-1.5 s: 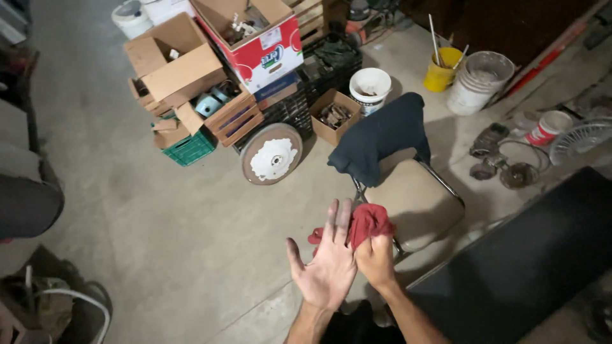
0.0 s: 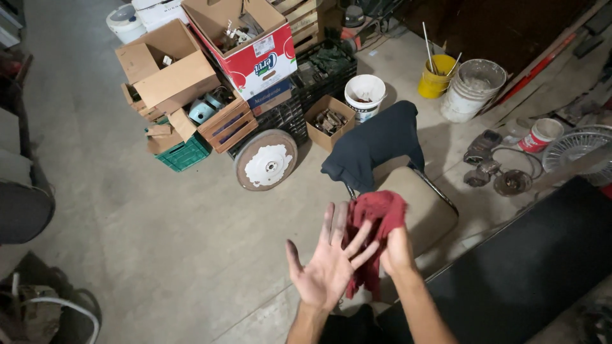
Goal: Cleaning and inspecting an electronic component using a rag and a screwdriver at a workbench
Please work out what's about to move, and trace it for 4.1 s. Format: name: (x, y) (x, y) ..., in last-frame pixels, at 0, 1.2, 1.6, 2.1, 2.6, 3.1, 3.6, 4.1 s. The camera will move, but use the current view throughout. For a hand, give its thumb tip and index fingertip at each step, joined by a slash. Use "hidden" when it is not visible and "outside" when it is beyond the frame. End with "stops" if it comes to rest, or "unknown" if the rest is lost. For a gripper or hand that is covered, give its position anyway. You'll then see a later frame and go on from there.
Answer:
red rag: (379, 218) (377, 230) (371, 229) (373, 231) (369, 236) stops
left hand: (287, 242)/(332, 205) (323, 264)/(355, 207) (360, 285)/(343, 216) (372, 297)/(358, 225) (369, 299)/(360, 224) (305, 257)/(343, 207) (296, 246)/(343, 206) (292, 245)/(346, 209)
right hand: (380, 208)/(366, 205) (376, 230)/(369, 220) (365, 244)/(360, 235) (388, 215)/(369, 220) (388, 220)/(380, 228) (365, 240)/(361, 229) (367, 245)/(370, 228) (363, 243)/(355, 232)

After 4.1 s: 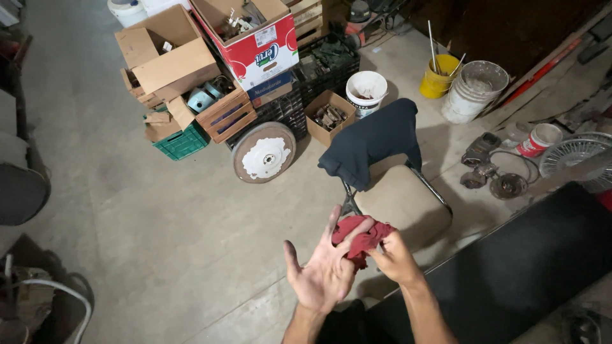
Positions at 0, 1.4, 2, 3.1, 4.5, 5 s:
red rag: (361, 237) (379, 228) (380, 225) (374, 218) (368, 227) (369, 222)
left hand: (285, 239)/(341, 205) (336, 260)/(343, 210) (339, 259)/(349, 209) (342, 251)/(375, 222) (369, 273)/(371, 223) (376, 272)/(376, 237)
right hand: (357, 240)/(349, 229) (380, 224)/(371, 226) (379, 224)/(373, 216) (350, 237)/(349, 214) (382, 228)/(380, 235) (375, 229)/(376, 235)

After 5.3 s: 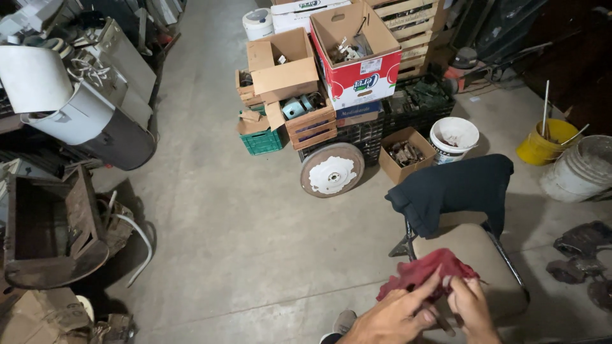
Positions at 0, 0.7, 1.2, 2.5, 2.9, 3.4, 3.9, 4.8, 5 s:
red rag: (432, 270) (439, 271) (430, 263) (429, 275) (427, 285) (449, 311) (422, 319) (410, 324) (405, 326)
left hand: (432, 312)/(446, 267) (414, 288)/(445, 305) (369, 265)/(439, 267) (369, 281)/(442, 275) (334, 255)/(416, 261) (438, 307)/(433, 271) (416, 300)/(428, 298) (401, 322)/(411, 308) (403, 322)/(405, 320)
right hand: (445, 271)/(438, 266) (439, 284)/(435, 278) (433, 271)/(428, 267) (441, 273)/(438, 261) (438, 304)/(428, 295) (452, 293)/(441, 282) (439, 309)/(435, 299) (421, 317)/(414, 299) (418, 320)/(410, 300)

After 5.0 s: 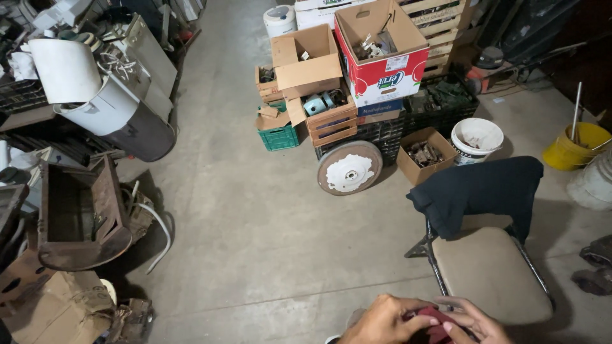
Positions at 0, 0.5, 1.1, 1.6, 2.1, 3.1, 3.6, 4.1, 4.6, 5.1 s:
red rag: (433, 324) (431, 325) (433, 325) (442, 320) (457, 312) (462, 290) (438, 294) (469, 299) (435, 307) (438, 307)
left hand: (435, 319)/(436, 317) (437, 321)/(441, 315) (440, 324)/(439, 319) (435, 317)/(439, 317) (426, 315)/(441, 311) (446, 293)/(464, 277) (454, 322)/(470, 296) (451, 300)/(446, 268) (420, 291)/(440, 279) (438, 289)/(440, 284)
right hand: (445, 319)/(436, 299) (446, 324)/(433, 301) (447, 326)/(432, 298) (461, 311)/(448, 293) (515, 314)/(515, 322) (474, 281)/(485, 276) (474, 274)/(465, 283) (499, 291)/(489, 279) (457, 278)/(442, 286) (467, 276)/(441, 279)

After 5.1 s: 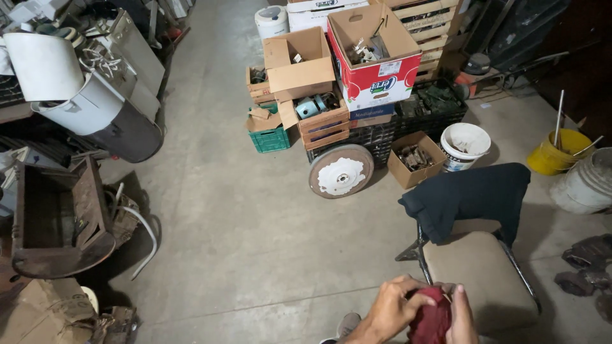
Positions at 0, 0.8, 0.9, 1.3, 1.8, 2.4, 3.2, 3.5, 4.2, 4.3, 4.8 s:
red rag: (431, 315) (426, 305) (429, 303) (419, 306) (426, 301) (401, 294) (418, 255) (406, 287) (432, 306) (438, 312) outside
left hand: (432, 297)/(434, 292) (404, 273)/(410, 277) (416, 277)/(414, 268) (410, 284)/(410, 285) (437, 308)/(422, 287) (382, 254)/(383, 284) (411, 270)/(410, 245) (390, 242)/(396, 268) (419, 245)/(422, 275) (432, 251)/(433, 275) (500, 302)/(513, 329)
right hand: (460, 284)/(435, 286) (422, 302)/(428, 302) (426, 299)/(432, 305) (425, 310)/(425, 302) (431, 324)/(434, 301) (448, 299)/(392, 284) (452, 268)/(388, 256) (407, 306)/(397, 292) (448, 303)/(445, 317) (458, 320)/(445, 310) outside

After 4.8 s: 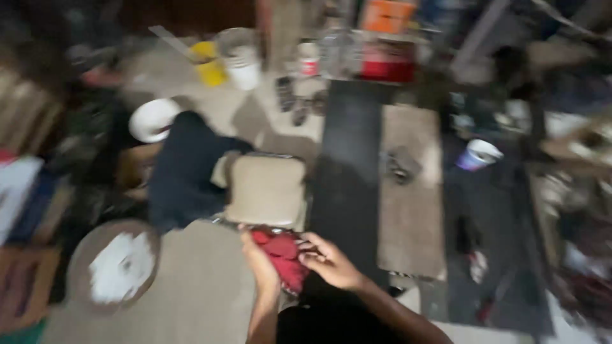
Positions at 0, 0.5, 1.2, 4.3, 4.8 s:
red rag: (282, 256) (376, 253) (397, 165) (510, 225) (532, 232)
small gray metal electronic component: (402, 164) (402, 164) (391, 147) hidden hidden
left hand: (244, 230)/(266, 230) (369, 255)/(400, 276) (338, 265)/(347, 274) unknown
right hand: (300, 258)/(294, 240) (397, 242)/(383, 249) (390, 180)/(410, 153) (528, 216)/(532, 212) (550, 246)/(585, 248)

